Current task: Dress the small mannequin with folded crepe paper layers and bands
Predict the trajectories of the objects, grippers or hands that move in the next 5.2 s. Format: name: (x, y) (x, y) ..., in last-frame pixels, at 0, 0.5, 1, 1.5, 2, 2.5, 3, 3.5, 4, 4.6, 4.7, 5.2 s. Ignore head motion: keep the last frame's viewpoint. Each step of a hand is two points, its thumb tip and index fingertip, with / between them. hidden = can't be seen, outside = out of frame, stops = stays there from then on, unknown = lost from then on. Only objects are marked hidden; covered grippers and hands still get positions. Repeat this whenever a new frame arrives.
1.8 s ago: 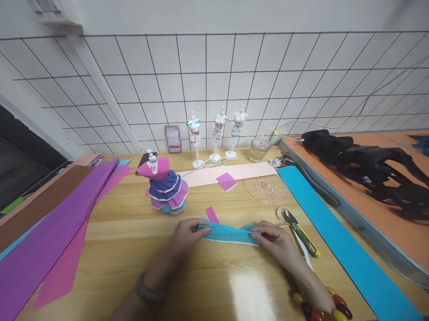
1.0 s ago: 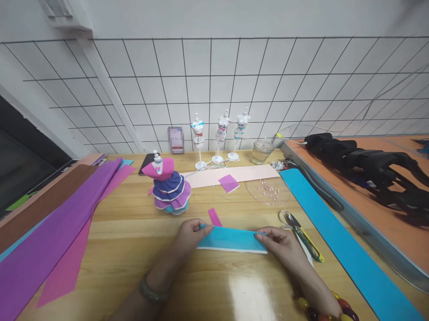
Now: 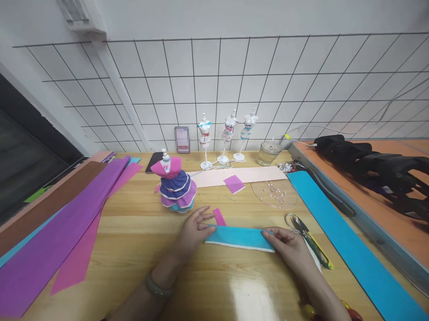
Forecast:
left hand: (218, 228)/(210, 208) (220, 232)/(215, 215) (219, 230)/(216, 219) (220, 231)/(217, 222) (219, 231)/(216, 222) (219, 230)/(217, 223) (220, 232)/(216, 226) (221, 232)/(217, 228) (222, 230)/(214, 232) (221, 228)/(213, 230) (221, 228)/(213, 230) (223, 231)/(217, 229)

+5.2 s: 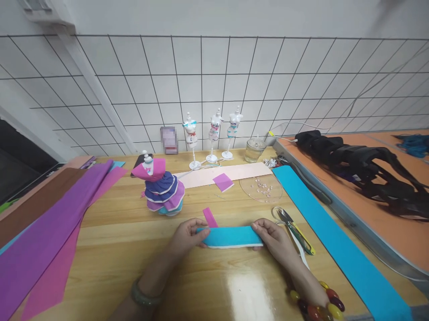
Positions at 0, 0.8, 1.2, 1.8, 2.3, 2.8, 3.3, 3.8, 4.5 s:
folded blue crepe strip with white edge: (230, 236) (232, 242) (230, 251) (234, 250) (230, 257) (228, 256) stops
left hand: (212, 230)/(207, 229) (216, 235)/(209, 238) (218, 243)/(213, 246) (211, 229)/(210, 229) (214, 238)/(211, 239) (213, 237)/(211, 231) (214, 238)/(211, 226) (214, 240)/(212, 230) (212, 238)/(209, 223)
right hand: (251, 223)/(254, 233) (258, 220)/(253, 221) (237, 240)/(231, 230) (221, 233)/(224, 239) (215, 233)/(217, 240) (215, 226)/(217, 234) (216, 228)/(216, 235) (215, 227)/(216, 234) (212, 232)/(213, 240)

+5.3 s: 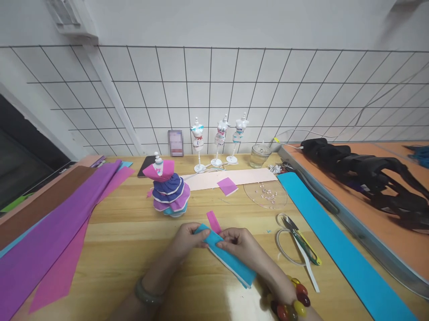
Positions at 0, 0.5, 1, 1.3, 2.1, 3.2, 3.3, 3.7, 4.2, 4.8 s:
folded blue crepe strip with white edge: (227, 255) (220, 237) (218, 229) (217, 226) (218, 222) (222, 234) (220, 239) (215, 253) stops
left hand: (213, 231)/(211, 237) (207, 221)/(204, 226) (202, 217)/(199, 221) (202, 217)/(199, 222) (203, 217)/(197, 214) (210, 230)/(207, 222) (211, 232)/(211, 230) (217, 245)/(208, 258) (218, 245)/(208, 255) (218, 245)/(212, 254)
right hand: (217, 244)/(216, 246) (225, 233)/(226, 238) (235, 226)/(235, 223) (237, 223)/(237, 217) (238, 222)/(236, 210) (236, 227)/(234, 213) (234, 230)/(231, 216) (228, 240)/(224, 222) (228, 233)/(225, 223) (231, 228)/(226, 221)

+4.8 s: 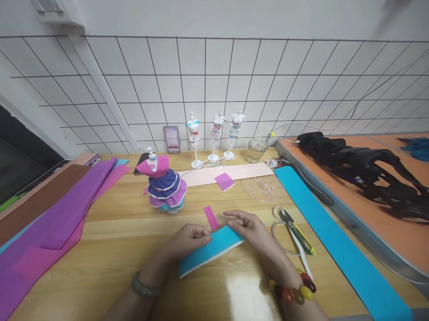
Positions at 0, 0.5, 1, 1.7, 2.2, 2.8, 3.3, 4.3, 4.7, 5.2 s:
folded blue crepe strip with white edge: (212, 250) (208, 261) (215, 255) (220, 238) (218, 233) (216, 234) (216, 225) (217, 217) stops
left hand: (215, 238)/(209, 247) (214, 248)/(208, 256) (212, 250)/(203, 259) (205, 225)/(202, 231) (207, 224)/(202, 226) (202, 217)/(197, 227) (197, 213)/(194, 221) (192, 211)/(191, 224) (192, 213)/(197, 218) (192, 213)/(197, 216)
right hand: (227, 222)/(223, 215) (217, 246)/(213, 238) (225, 234)/(219, 226) (224, 232)/(225, 245) (223, 227)/(224, 235) (222, 227)/(227, 237) (234, 216)/(237, 225) (239, 207)/(238, 214) stops

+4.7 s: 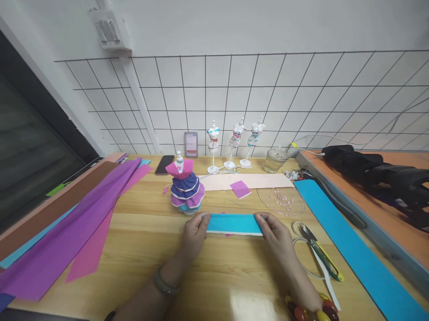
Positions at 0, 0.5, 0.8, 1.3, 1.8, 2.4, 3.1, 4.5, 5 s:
folded blue crepe strip with white edge: (234, 224) (234, 224) (236, 230) (236, 245) (238, 248) (238, 249) (236, 251) (235, 243) (225, 245)
small pink crepe band: (228, 235) (228, 235) (228, 235) (228, 235) (228, 235) (228, 235) (228, 235) (228, 235) (221, 221)
left hand: (209, 216)/(212, 222) (209, 216)/(213, 220) (214, 218)/(217, 223) (224, 232)/(231, 233) (225, 233)/(228, 239) (221, 232)/(222, 233) (229, 238)/(228, 237) (214, 224)/(213, 234) (215, 229)/(215, 236)
right hand: (257, 217)/(254, 222) (259, 214)/(257, 222) (264, 212)/(261, 208) (230, 235)/(226, 230) (234, 237)/(228, 238) (232, 236)/(230, 243) (229, 236)/(228, 243) (252, 228)/(248, 232) (232, 225)/(231, 229)

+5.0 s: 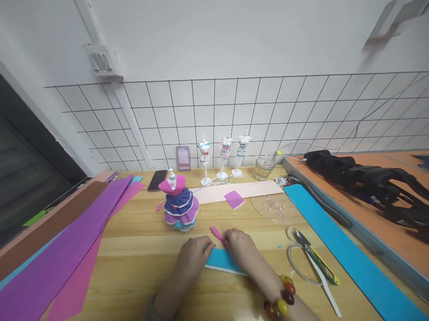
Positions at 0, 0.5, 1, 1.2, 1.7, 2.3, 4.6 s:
folded blue crepe strip with white edge: (225, 260) (235, 257) (237, 249) (237, 248) (231, 242) stops
small pink crepe band: (218, 235) (243, 216) stops
long magenta-pink crepe strip: (91, 254) (91, 254) (91, 254) (91, 254) (91, 254) (91, 254) (105, 215)
left hand: (212, 244)/(213, 252) (212, 239)/(214, 244) (215, 240)/(216, 234) (237, 275)/(235, 249) (240, 289)/(238, 251) (243, 298)/(237, 254) (121, 218)/(124, 211)
right hand: (229, 237)/(229, 243) (242, 247)/(242, 249) (251, 248)/(251, 256) (251, 244)/(247, 243) (241, 279)/(241, 254) (249, 264)/(248, 249) unknown

